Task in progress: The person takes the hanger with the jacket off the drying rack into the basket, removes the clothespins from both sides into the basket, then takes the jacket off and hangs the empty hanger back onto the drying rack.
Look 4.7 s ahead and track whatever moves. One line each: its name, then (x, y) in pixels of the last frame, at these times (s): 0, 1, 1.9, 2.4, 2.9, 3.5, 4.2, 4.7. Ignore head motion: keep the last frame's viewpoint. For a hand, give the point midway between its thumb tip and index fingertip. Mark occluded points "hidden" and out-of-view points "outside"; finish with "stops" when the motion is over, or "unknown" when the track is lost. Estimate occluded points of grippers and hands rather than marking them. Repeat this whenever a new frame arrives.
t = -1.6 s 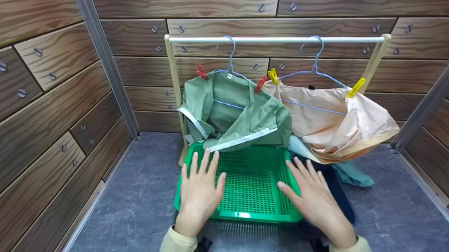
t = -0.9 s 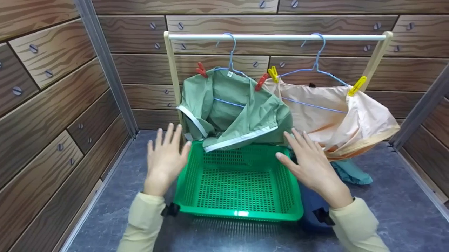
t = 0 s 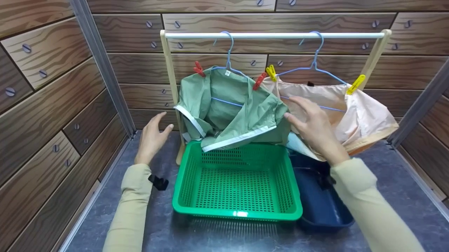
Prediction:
green jacket with white trim: (233, 113) (234, 112) (234, 109) (234, 108) (234, 103) (241, 106) (243, 109) (241, 111)
blue wire hanger: (228, 76) (229, 76) (230, 73) (230, 73) (231, 67) (243, 69) (244, 74) (242, 78)
red clothespin: (260, 81) (260, 81) (262, 76) (262, 75) (266, 68) (280, 69) (281, 73) (279, 77)
red clothespin: (199, 69) (199, 69) (200, 68) (200, 68) (200, 62) (208, 65) (208, 70) (205, 76)
left hand: (178, 122) (181, 111) (183, 108) (183, 108) (183, 108) (185, 108) (181, 88) (201, 90)
right hand: (291, 110) (281, 100) (281, 94) (280, 93) (282, 87) (296, 87) (296, 91) (294, 92)

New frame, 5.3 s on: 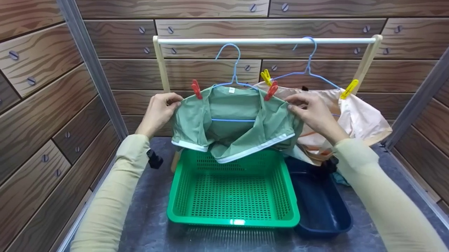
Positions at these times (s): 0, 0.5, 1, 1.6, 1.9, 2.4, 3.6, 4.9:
green jacket with white trim: (235, 124) (236, 129) (234, 141) (233, 152) (232, 154) stops
blue wire hanger: (234, 92) (234, 98) (232, 121) (232, 142) (232, 146) (232, 151) stops
red clothespin: (271, 91) (274, 98) (274, 120) (276, 140) (274, 144) (275, 149) (276, 149) (317, 156)
red clothespin: (196, 90) (193, 97) (190, 119) (190, 140) (190, 145) (190, 150) (188, 149) (185, 148)
left hand: (190, 106) (186, 114) (182, 135) (183, 155) (182, 160) (183, 164) (182, 164) (179, 163)
right hand: (291, 108) (294, 115) (296, 138) (297, 156) (295, 160) (296, 163) (281, 150) (323, 157)

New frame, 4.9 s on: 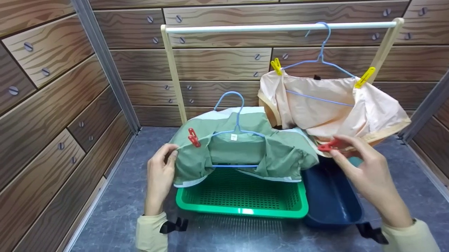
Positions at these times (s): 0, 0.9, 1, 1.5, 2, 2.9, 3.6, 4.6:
red clothespin: (328, 146) (320, 196) stops
red clothespin: (194, 138) (195, 137) (195, 137) (196, 138) (198, 137) (195, 135) (194, 136) (218, 140)
right hand: (335, 148) (326, 169) (326, 166) (306, 151) (254, 140) (200, 138) (198, 141) (224, 147)

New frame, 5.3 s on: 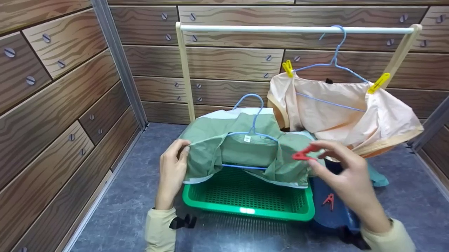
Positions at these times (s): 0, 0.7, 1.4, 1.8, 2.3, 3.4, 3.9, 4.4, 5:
blue wire hanger: (250, 141) (250, 141) (251, 140) (255, 141) (263, 141) (258, 141) (252, 139) stops
red clothespin: (304, 155) (342, 178) (325, 218) stops
right hand: (312, 155) (346, 176) (328, 169) (300, 157) (296, 155) (317, 156) stops

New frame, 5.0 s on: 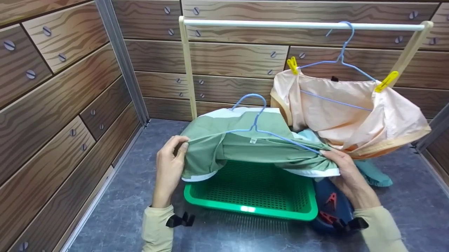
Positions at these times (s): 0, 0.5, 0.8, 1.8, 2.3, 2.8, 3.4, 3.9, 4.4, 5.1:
green jacket with white trim: (255, 143) (252, 145) (253, 145) (254, 144) (253, 145) (252, 146) (255, 151) (253, 151) stops
blue wire hanger: (253, 137) (254, 138) (257, 138) (254, 137) (251, 136) (248, 134) (247, 127) (257, 139) (258, 139) (258, 144)
left hand: (198, 145) (197, 145) (199, 145) (197, 145) (196, 145) (194, 144) (195, 144) (202, 146) (202, 146) (230, 150)

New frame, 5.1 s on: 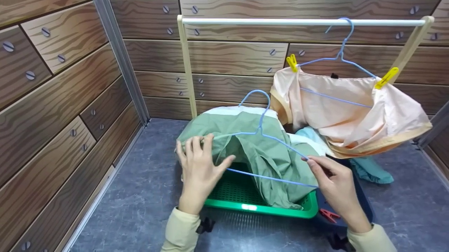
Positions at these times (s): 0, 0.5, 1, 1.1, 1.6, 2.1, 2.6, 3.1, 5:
blue wire hanger: (257, 143) (263, 143) (273, 145) (274, 146) (279, 148) (281, 148) (282, 146) (276, 145) hidden
left hand: (230, 149) (220, 145) (220, 148) (219, 147) (205, 148) (205, 149) (209, 158) (248, 193) unknown
right hand: (310, 163) (316, 165) (324, 166) (325, 167) (330, 170) (332, 171) (333, 171) (329, 170) unknown

